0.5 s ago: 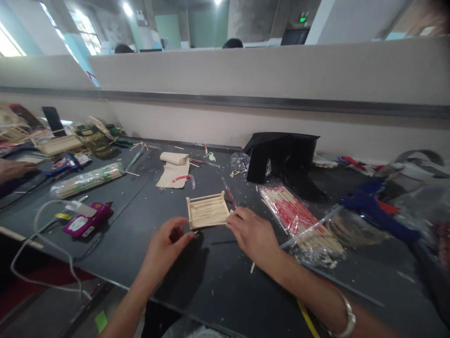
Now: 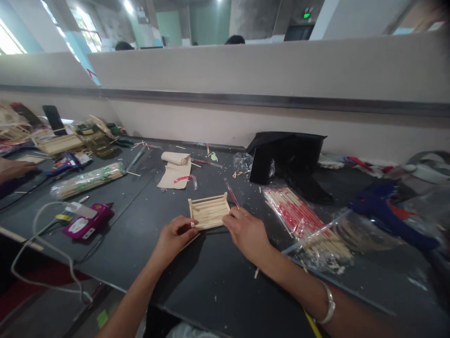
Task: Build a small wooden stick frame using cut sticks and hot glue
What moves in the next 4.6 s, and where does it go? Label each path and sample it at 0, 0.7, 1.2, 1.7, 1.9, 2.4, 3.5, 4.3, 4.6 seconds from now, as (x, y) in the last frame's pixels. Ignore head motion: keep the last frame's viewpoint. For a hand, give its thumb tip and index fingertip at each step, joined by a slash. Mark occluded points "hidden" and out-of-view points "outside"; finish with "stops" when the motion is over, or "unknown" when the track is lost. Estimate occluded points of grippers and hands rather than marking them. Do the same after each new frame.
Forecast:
right hand: (229, 222)/(228, 227) (237, 218)/(232, 208) (231, 218)/(227, 216) (231, 217)/(229, 219) (232, 217)/(229, 220) (233, 217)/(225, 211) (233, 221)/(225, 213) (233, 221)/(229, 222) (232, 221)/(230, 225)

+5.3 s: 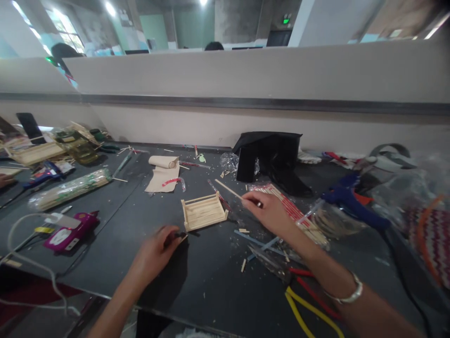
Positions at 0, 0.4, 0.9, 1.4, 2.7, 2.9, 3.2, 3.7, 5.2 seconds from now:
scissors with red and yellow handles: (289, 282) (289, 282) (289, 282) (289, 282) (289, 282) (289, 282) (289, 282) (289, 282) (303, 273)
short wooden stick: (231, 191) (265, 218) (244, 238) (243, 244) (255, 236) (252, 237) (254, 237) (252, 237) (264, 283)
long wooden stick: (172, 249) (179, 251) (234, 273) (252, 277) (249, 220) (245, 223) (248, 224) (247, 224) (268, 262)
left hand: (181, 240)/(181, 235) (181, 246)/(182, 252) (230, 232)/(230, 222) (246, 242)/(244, 237) (263, 230)/(258, 225) (258, 227)/(253, 224) (263, 231)/(255, 225) (263, 230)/(254, 230) (285, 283)/(272, 277)
right hand: (244, 202)/(240, 204) (276, 235)/(272, 236) (246, 261)/(248, 269) (246, 266)/(250, 275) (257, 264)/(255, 265) (256, 274)/(252, 265) (256, 271)/(253, 266) (256, 268)/(252, 270) (308, 290)/(288, 268)

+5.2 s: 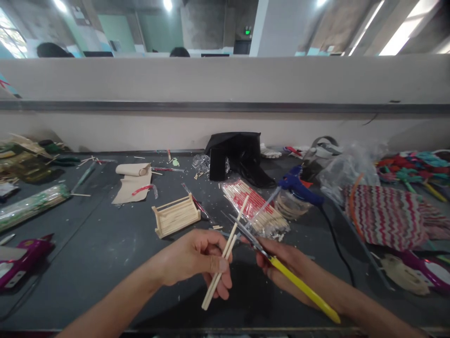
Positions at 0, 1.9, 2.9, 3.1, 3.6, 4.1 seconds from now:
scissors with red and yellow handles: (271, 257) hidden (268, 268) (257, 262) (247, 258) (247, 259)
short wooden stick: (221, 271) hidden hidden (211, 215) stops
long wooden stick: (226, 252) (249, 281) (213, 226) (219, 235) (215, 238) (214, 236)
left hand: (237, 266)/(230, 264) (237, 298)/(236, 306) (218, 225)/(225, 226) (224, 238)/(232, 240) (220, 242)/(226, 239) (219, 240)/(229, 238)

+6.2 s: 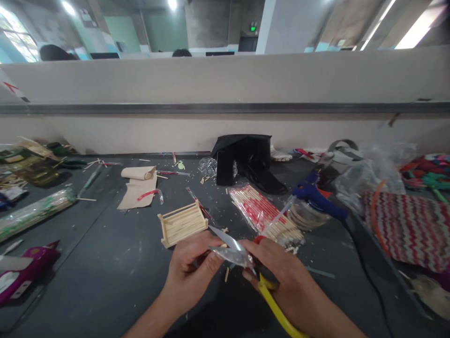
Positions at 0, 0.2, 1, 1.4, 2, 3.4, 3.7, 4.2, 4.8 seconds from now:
scissors with red and yellow handles: (253, 267) (253, 267) (254, 270) (256, 272) (262, 294) (239, 299) stops
long wooden stick: (220, 248) (219, 249) (219, 252) (220, 254) (210, 250) (185, 235) (184, 234) (187, 231) (186, 231)
left hand: (224, 252)/(231, 250) (222, 256)/(228, 253) (223, 258)/(227, 264) (226, 260)/(231, 266) (206, 261)/(218, 251) (169, 249)/(171, 236) (169, 244)/(171, 242) stops
right hand: (251, 267)/(237, 247) (251, 269)/(234, 247) (262, 276)/(237, 248) (269, 284)/(239, 253) (273, 306)/(251, 272) (206, 231)/(204, 235) (204, 230)/(202, 234) (210, 228)/(202, 217) (203, 226)/(203, 227)

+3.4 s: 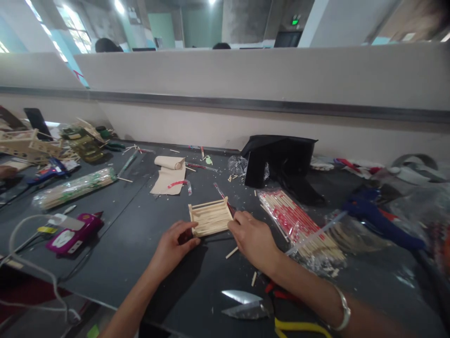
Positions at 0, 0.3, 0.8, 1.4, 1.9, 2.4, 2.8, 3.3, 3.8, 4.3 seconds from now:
scissors with red and yellow handles: (269, 308) (269, 308) (269, 308) (269, 308) (269, 308) (272, 308) (277, 310) (298, 305) (285, 291) (284, 288)
long wooden stick: (213, 228) (212, 227) (215, 225) (214, 224) (231, 241) (249, 251) (244, 259) (260, 275) stops
left hand: (198, 239)/(199, 227) (198, 234)/(199, 232) (198, 232)/(198, 232) (198, 233)/(199, 233) (219, 258)/(226, 235) (251, 256)/(258, 258) (248, 263)/(251, 272) (269, 280)/(271, 296) (274, 283)/(280, 299) (275, 283)/(283, 290)
right hand: (235, 228)/(233, 232) (233, 227)/(230, 231) (238, 226)/(232, 214) (231, 222)/(231, 224) (240, 240)/(238, 241) (289, 326)/(272, 288) outside/(276, 289) (295, 313)/(283, 280) (288, 295)/(263, 266) (285, 289)/(262, 261)

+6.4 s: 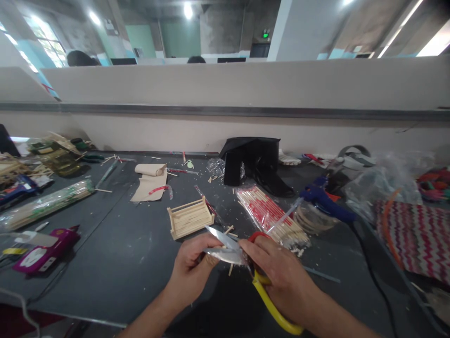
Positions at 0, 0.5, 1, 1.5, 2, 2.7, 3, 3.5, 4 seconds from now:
scissors with red and yellow handles: (250, 262) (252, 258) (261, 275) (271, 294) stops
long wooden stick: (219, 248) (220, 245) (206, 261) (196, 244) (190, 226) stops
left hand: (224, 250)/(226, 255) (219, 245)/(225, 252) (200, 268)/(208, 268) (182, 255)/(186, 253) (176, 236)/(178, 231) (177, 234)/(178, 236) stops
right hand: (265, 272)/(235, 246) (261, 263)/(243, 244) unknown

